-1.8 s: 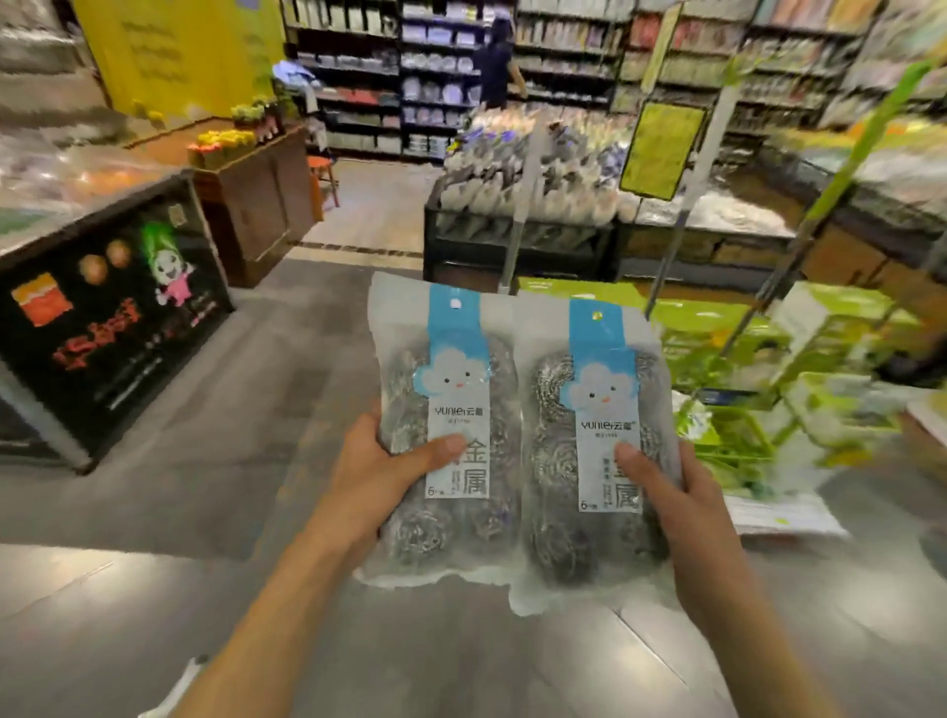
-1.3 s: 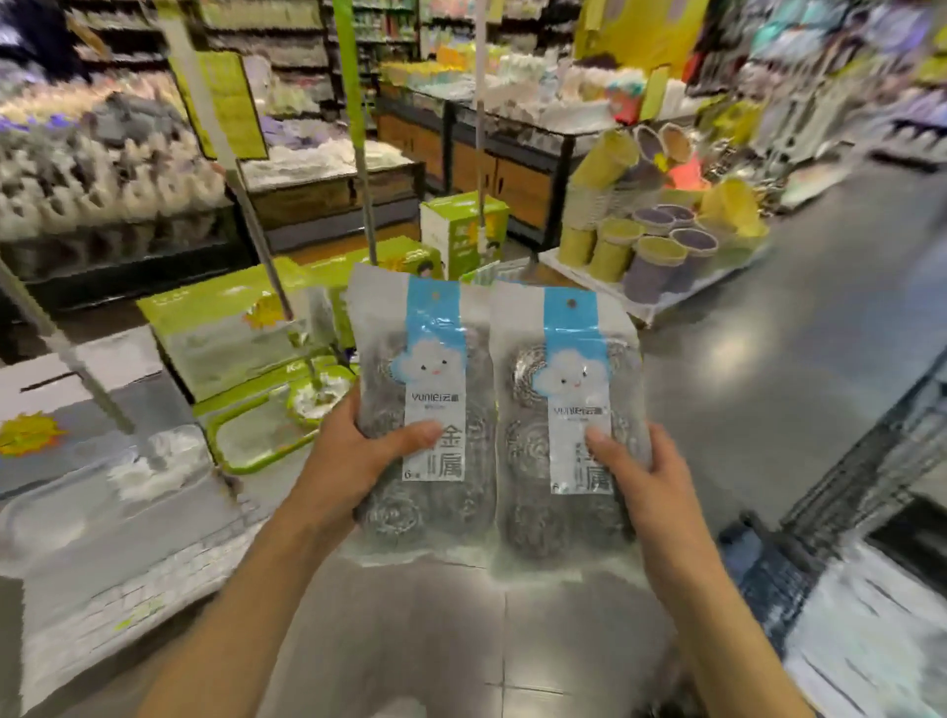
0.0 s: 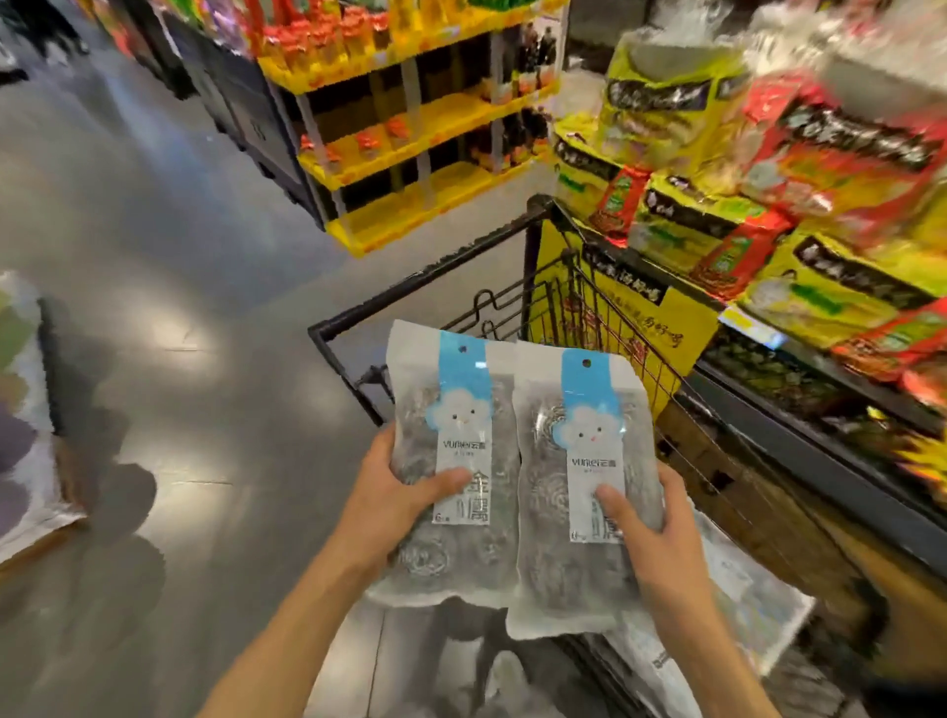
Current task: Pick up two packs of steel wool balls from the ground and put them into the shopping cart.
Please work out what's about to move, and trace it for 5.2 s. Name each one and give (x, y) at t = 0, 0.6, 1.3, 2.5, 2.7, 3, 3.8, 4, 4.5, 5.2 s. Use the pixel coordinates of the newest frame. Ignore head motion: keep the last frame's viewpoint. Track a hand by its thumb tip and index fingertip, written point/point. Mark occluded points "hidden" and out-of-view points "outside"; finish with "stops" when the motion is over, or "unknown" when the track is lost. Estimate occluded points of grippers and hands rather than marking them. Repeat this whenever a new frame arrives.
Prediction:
steel wool pack, white and blue: (451, 466) (568, 473) (562, 509) (564, 501) (564, 501) hidden hidden hidden hidden hidden
steel wool pack, white and blue: (584, 486) (668, 537) (661, 641) (690, 664) (690, 664) hidden hidden hidden hidden hidden
left hand: (471, 481)/(432, 426) (577, 472)/(585, 436) (565, 499)/(603, 486) outside unknown
right hand: (603, 487)/(627, 455) (676, 533)/(721, 539) (683, 630)/(692, 596) outside unknown

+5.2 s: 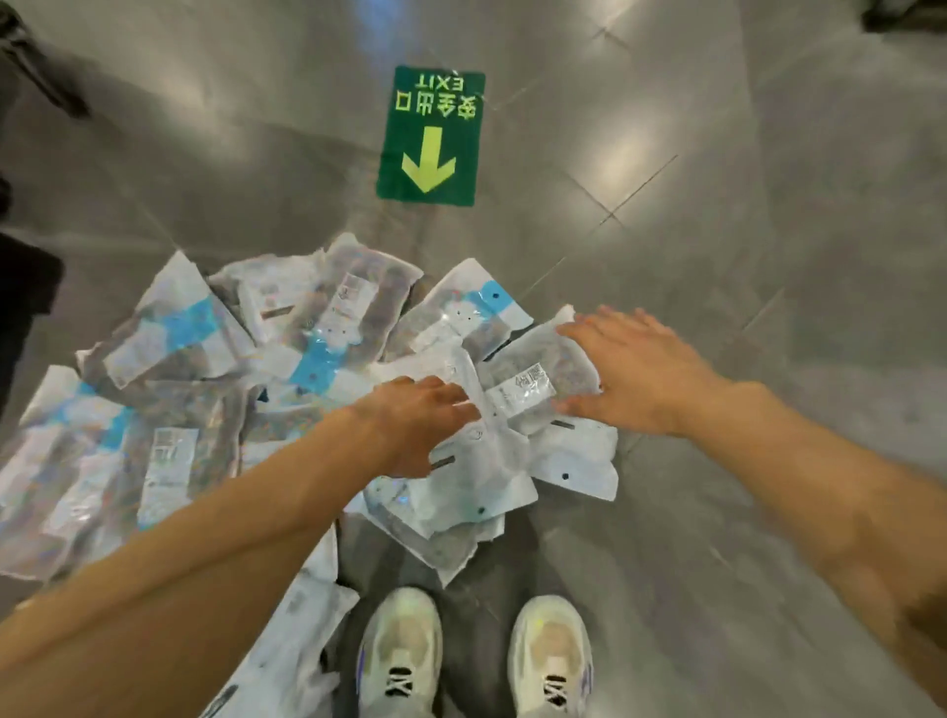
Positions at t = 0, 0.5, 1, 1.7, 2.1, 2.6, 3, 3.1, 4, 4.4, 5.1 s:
steel wool pack, white and blue: (466, 456) (456, 461) (360, 361) (341, 90) hidden hidden hidden hidden hidden hidden hidden
steel wool pack, white and blue: (533, 382) (527, 385) (525, 383) (669, 189) hidden hidden hidden hidden hidden hidden hidden
left hand: (441, 460)/(481, 405) (434, 452)/(477, 416) (366, 389)/(350, 355) (385, 143)/(352, 148) unknown
right hand: (551, 400)/(556, 318) (544, 380)/(544, 318) (514, 402)/(499, 340) (652, 181)/(716, 161) unknown

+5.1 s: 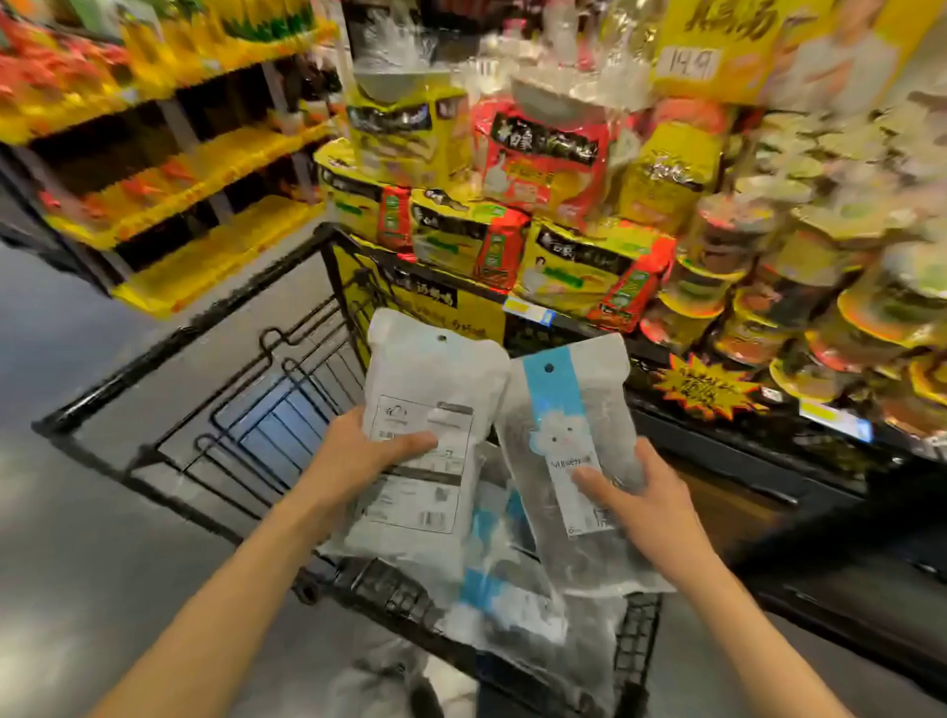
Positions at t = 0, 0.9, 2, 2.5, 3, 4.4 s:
steel wool pack, white and blue: (422, 447) (471, 446) (453, 449) hidden hidden hidden
steel wool pack, white and blue: (580, 466) (562, 505) (556, 504) hidden hidden hidden
left hand: (439, 439)/(421, 417) (460, 455)/(472, 440) (545, 432)/(568, 390) outside unknown
right hand: (574, 472)/(589, 447) (561, 509)/(578, 485) (604, 479)/(653, 457) outside unknown

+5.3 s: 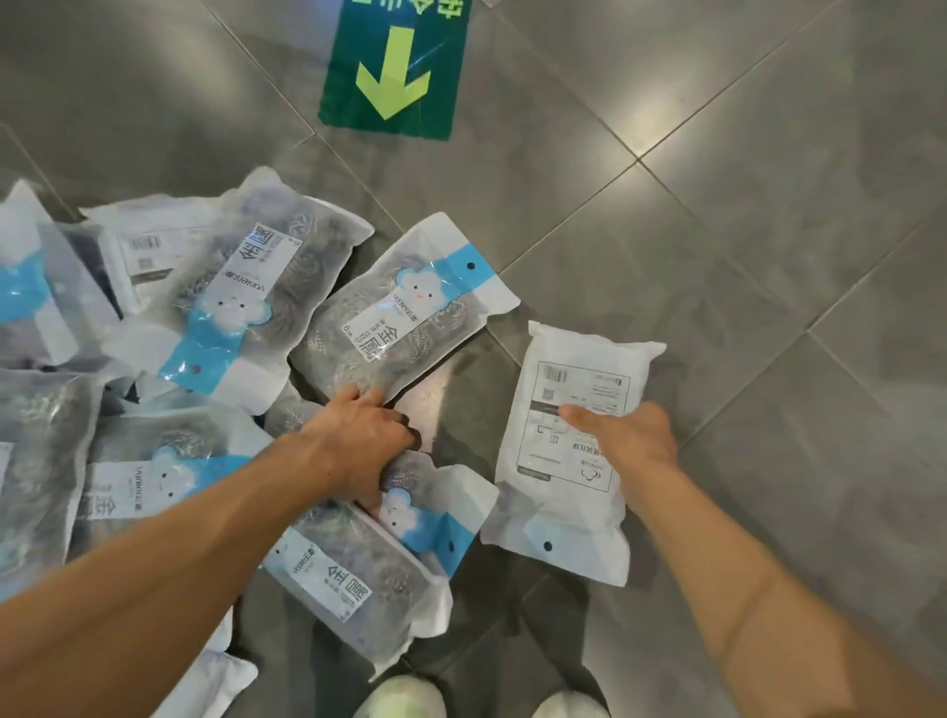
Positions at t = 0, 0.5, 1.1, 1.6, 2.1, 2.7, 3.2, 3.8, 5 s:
steel wool pack, white and blue: (388, 489) (361, 198) hidden hidden hidden hidden hidden hidden hidden
steel wool pack, white and blue: (571, 449) (742, 418) hidden hidden hidden hidden hidden hidden hidden
left hand: (390, 502)/(416, 443) (391, 278)/(359, 210) unknown
right hand: (560, 412)/(582, 407) (747, 349)/(786, 299) unknown

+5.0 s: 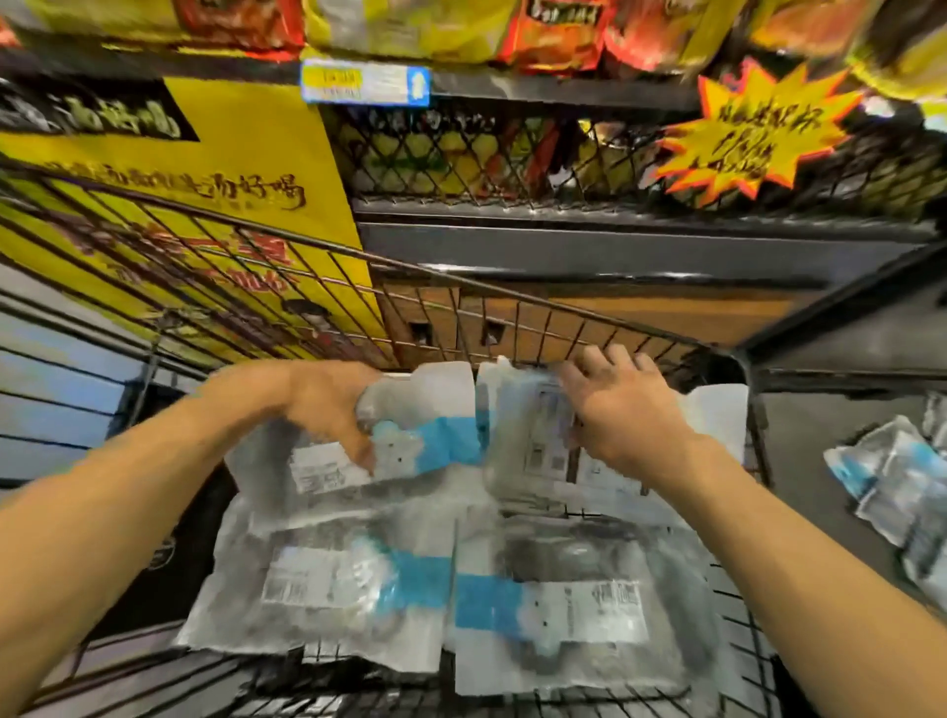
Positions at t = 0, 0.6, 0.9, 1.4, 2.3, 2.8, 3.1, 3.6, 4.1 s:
steel wool pack, white and blue: (363, 449) (380, 456) hidden hidden hidden hidden hidden hidden hidden
steel wool pack, white and blue: (599, 449) (565, 467) (565, 467) hidden hidden hidden hidden hidden hidden
left hand: (368, 475)/(398, 436) (458, 389)/(472, 333) (785, 532)/(743, 338) unknown
right hand: (566, 436)/(561, 364) (611, 428)/(663, 340) outside unknown

